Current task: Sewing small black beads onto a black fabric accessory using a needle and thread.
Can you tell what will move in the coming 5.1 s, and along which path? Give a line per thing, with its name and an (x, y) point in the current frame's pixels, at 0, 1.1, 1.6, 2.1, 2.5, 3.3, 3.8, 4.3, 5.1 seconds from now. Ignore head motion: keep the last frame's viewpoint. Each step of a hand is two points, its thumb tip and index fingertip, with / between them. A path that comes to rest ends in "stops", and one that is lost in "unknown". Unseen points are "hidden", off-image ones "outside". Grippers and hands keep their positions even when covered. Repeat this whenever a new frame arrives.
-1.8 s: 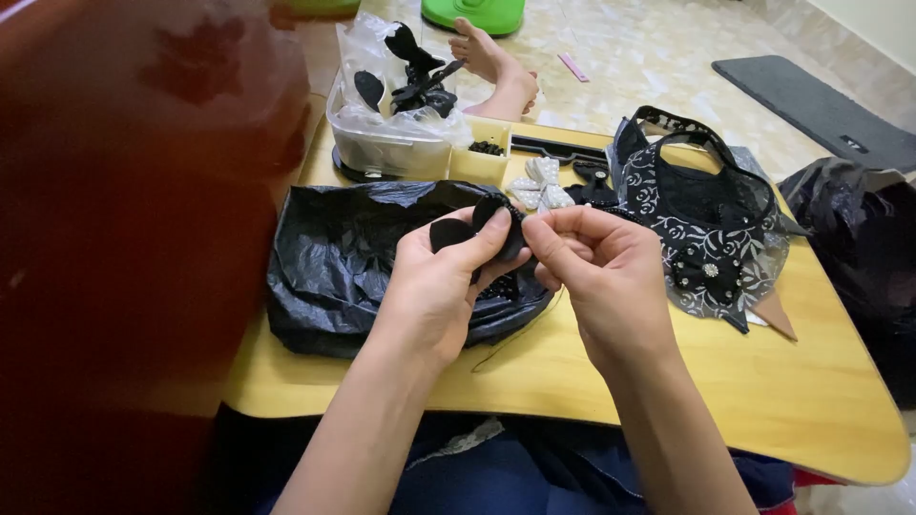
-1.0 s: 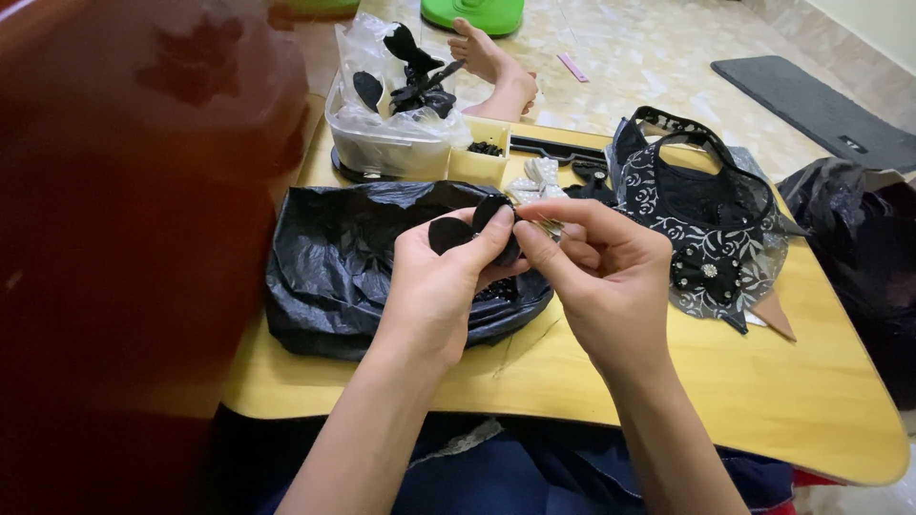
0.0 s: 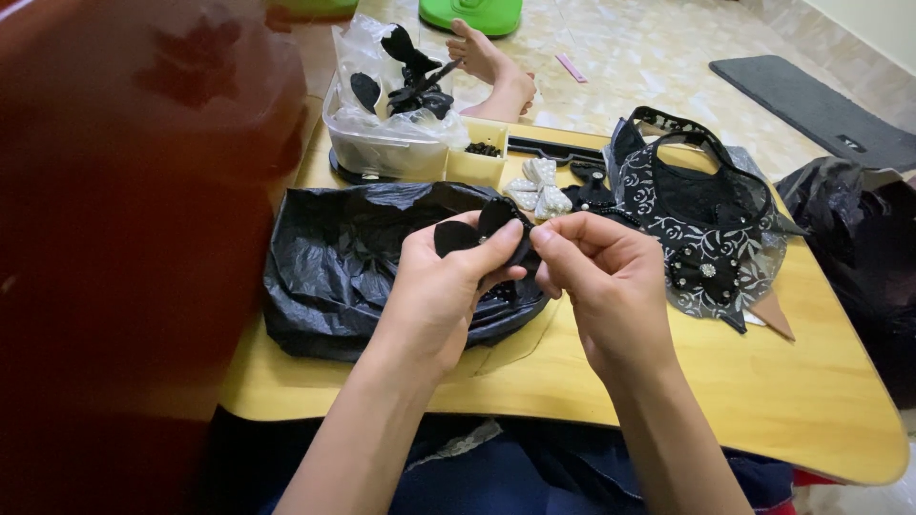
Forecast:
black fabric bow: (481, 235) (488, 242) (490, 247) (492, 248) (491, 247) (495, 252) stops
sewing needle with thread: (531, 225) (542, 233) (555, 226) (549, 236) (549, 236) (544, 243) stops
left hand: (522, 217)/(517, 217) (533, 224)/(528, 227) (533, 229)/(529, 240) (535, 232)/(530, 245) (534, 233)/(530, 247) (533, 234)/(531, 254) (534, 241)/(528, 260) stops
right hand: (539, 235)/(531, 236) (547, 242)/(541, 248) (561, 218)/(558, 216) (558, 223)/(553, 223) (555, 226)/(554, 229) (553, 233)/(549, 241) (545, 235)/(543, 245) (551, 236)/(550, 243) (548, 239)/(551, 246)

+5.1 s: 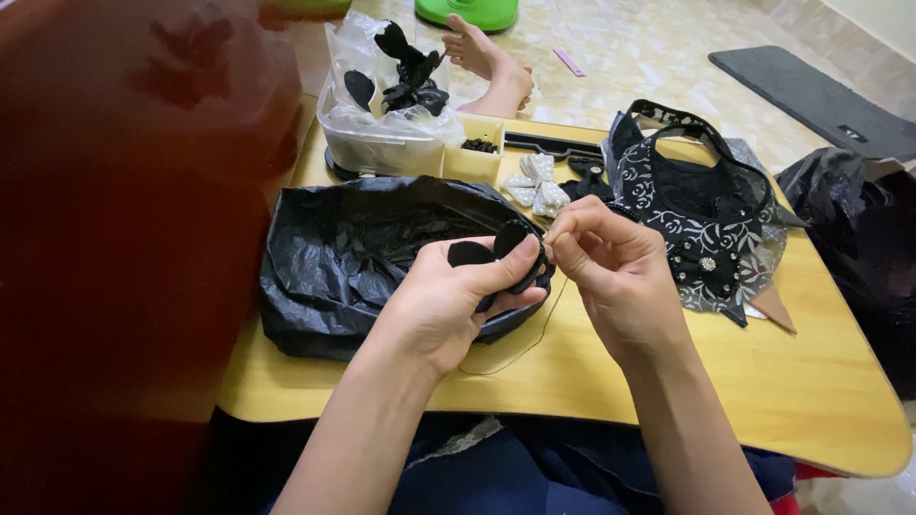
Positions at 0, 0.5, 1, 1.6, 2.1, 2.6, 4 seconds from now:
black fabric bow: (495, 250) (502, 249) (502, 248) (494, 249) (489, 247) (471, 238) (407, 214)
sewing needle with thread: (545, 242) (552, 238) (549, 238) (537, 235) (531, 235) (507, 226) (568, 216)
left hand: (538, 238)/(529, 258) (541, 237)/(534, 254) (545, 250)/(534, 257) (536, 249)/(526, 256) (531, 243)/(522, 250) (502, 237)/(505, 249) (431, 217)/(435, 220)
right hand: (546, 235)/(549, 242) (552, 233)/(553, 242) (557, 239)/(551, 243) (550, 237)/(542, 229) (540, 237)/(530, 228) (511, 254)/(501, 211) (563, 232)/(576, 210)

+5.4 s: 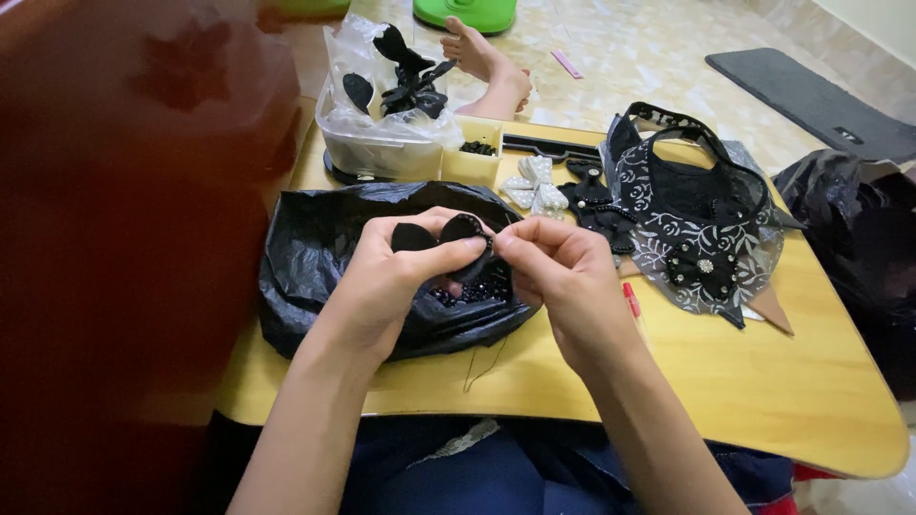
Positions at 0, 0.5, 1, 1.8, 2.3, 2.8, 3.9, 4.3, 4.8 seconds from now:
black fabric bow: (439, 239) (433, 242) (432, 252) (441, 263) (444, 265) (443, 260) (334, 213) (348, 211) (425, 212)
sewing needle with thread: (491, 239) (505, 233) (485, 253) (489, 270) (491, 276) (487, 270) (625, 232) (631, 219) hidden
left hand: (483, 246)/(479, 247) (467, 238)/(473, 248) (466, 250)/(474, 256) (474, 263)/(477, 281) (475, 273)/(479, 289) (476, 267)/(479, 278) (351, 187)/(358, 194) (366, 189)/(371, 192) (449, 201)/(457, 202)
right hand: (502, 239)/(493, 246) (523, 230)/(502, 230) (500, 241)/(492, 244) (496, 253)/(488, 259) (498, 255)/(490, 262) (498, 265)/(489, 263) (640, 231)/(630, 232) (631, 237)/(636, 216) (466, 221)/(458, 221)

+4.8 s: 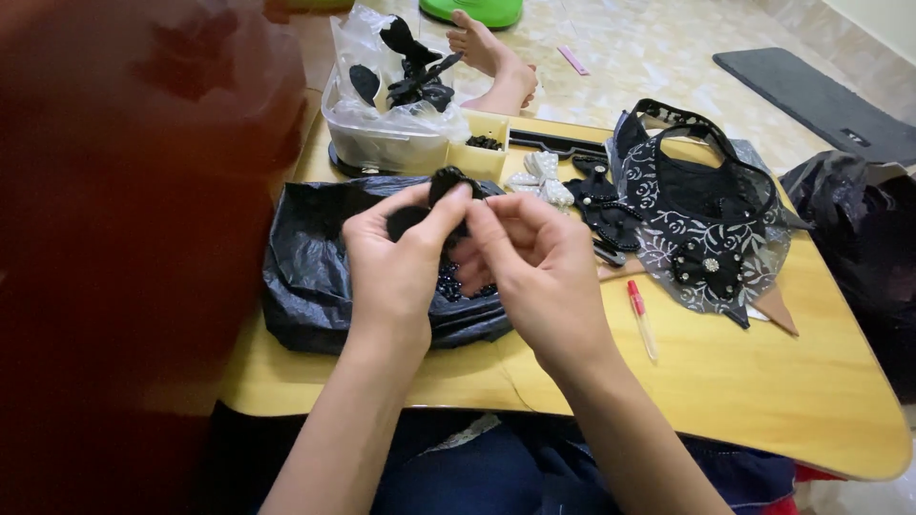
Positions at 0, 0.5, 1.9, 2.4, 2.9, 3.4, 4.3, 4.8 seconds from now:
black fabric bow: (432, 207) (486, 229) (475, 281) (462, 276) (484, 280) (456, 274) (445, 267) (434, 257)
left hand: (457, 196)/(465, 198) (486, 199)/(484, 200) (467, 249)/(468, 241) (457, 241)/(463, 247) (480, 249)/(487, 252) (453, 239)/(460, 243) (438, 233)/(445, 236) (417, 224)/(422, 214)
right hand: (475, 218)/(465, 218) (517, 215)/(506, 234) (527, 263)/(535, 288) (524, 257)/(514, 280) (512, 258)/(504, 288) (512, 258)/(505, 284) (515, 251)/(508, 278) (538, 243)/(540, 208)

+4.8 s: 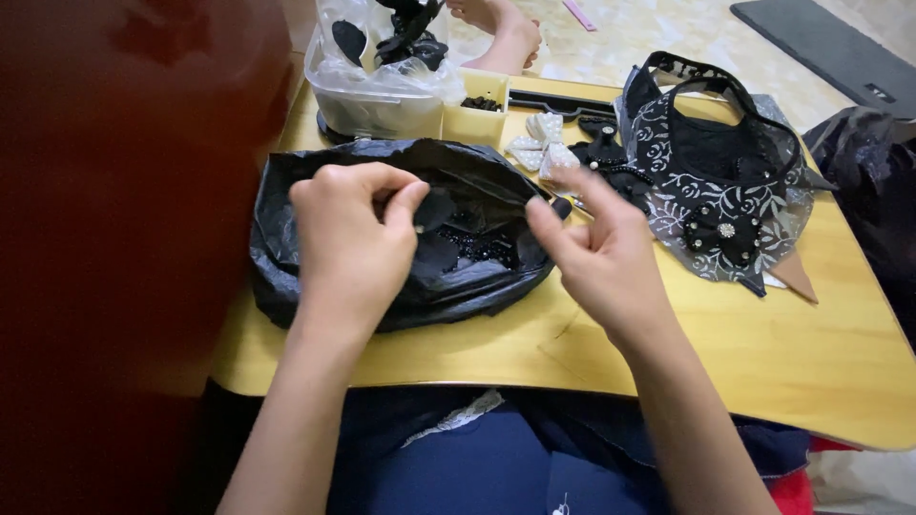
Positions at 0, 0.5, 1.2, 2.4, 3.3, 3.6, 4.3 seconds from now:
black fabric bow: (426, 232) (418, 231) (412, 238) stops
sewing needle with thread: hidden (556, 363) (576, 340) stops
left hand: (408, 196)/(413, 186) (404, 194)/(414, 198) (395, 200)/(407, 195) stops
right hand: (538, 215)/(541, 178) (527, 202)/(566, 270) (593, 194)/(590, 262) (604, 206)/(595, 272) (607, 207)/(596, 273) stops

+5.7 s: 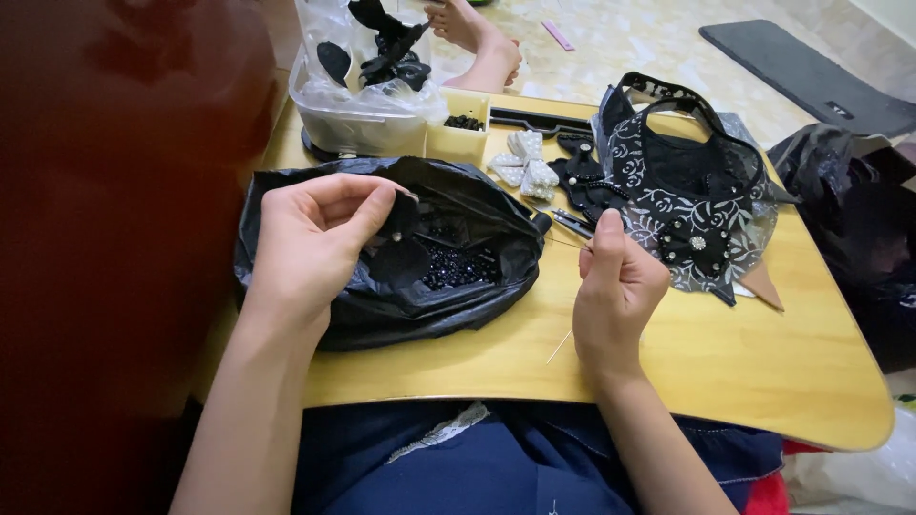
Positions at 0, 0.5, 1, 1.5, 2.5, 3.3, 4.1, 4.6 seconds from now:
black fabric bow: (398, 237) (375, 218) (374, 220) (364, 219) (372, 225) stops
left hand: (393, 191)/(395, 185) (360, 174)/(394, 175) (360, 178)/(388, 177) (364, 181)/(386, 182) (361, 182)/(381, 184) (358, 185)/(372, 189) (358, 184)/(377, 183) (356, 182)/(378, 177)
right hand: (614, 214)/(582, 287) (577, 235)/(548, 267) (567, 231)/(562, 269) (623, 217)/(603, 259) (610, 209)/(600, 249) (620, 214)/(613, 256) stops

